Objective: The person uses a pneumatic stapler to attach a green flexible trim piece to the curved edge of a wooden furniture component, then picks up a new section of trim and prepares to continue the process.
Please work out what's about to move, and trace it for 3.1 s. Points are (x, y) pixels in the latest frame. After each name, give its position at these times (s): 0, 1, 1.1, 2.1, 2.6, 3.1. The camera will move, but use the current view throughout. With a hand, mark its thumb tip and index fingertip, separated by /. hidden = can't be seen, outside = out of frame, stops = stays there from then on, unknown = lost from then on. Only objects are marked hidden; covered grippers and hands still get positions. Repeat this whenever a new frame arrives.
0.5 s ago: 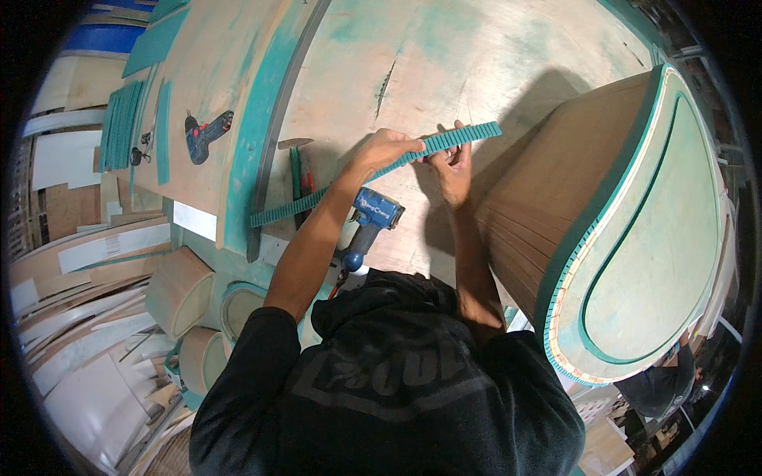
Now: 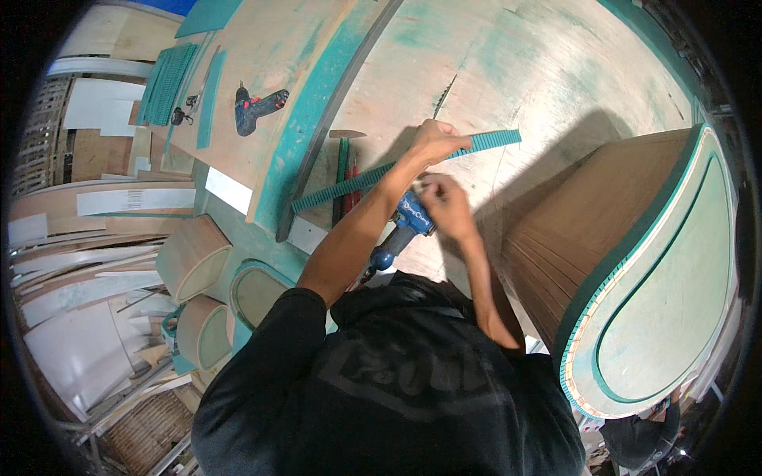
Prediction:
green slotted flexible trim strip: (402, 163) (390, 114) (389, 115) (398, 117) (436, 160) (424, 164)
red utility knife: (354, 184) (350, 198) (350, 198) (427, 139) (502, 191) (493, 188)
left hand: (469, 144)/(459, 149) (402, 95)/(403, 99) (401, 95)/(403, 98) (412, 100)/(414, 103) (477, 150)/(473, 149) (477, 155)/(470, 149)
right hand: (429, 189)/(427, 181) (345, 171)/(361, 169) (346, 171)/(361, 168) (450, 129)/(447, 136) (498, 192)/(504, 182) (490, 182)/(491, 187)

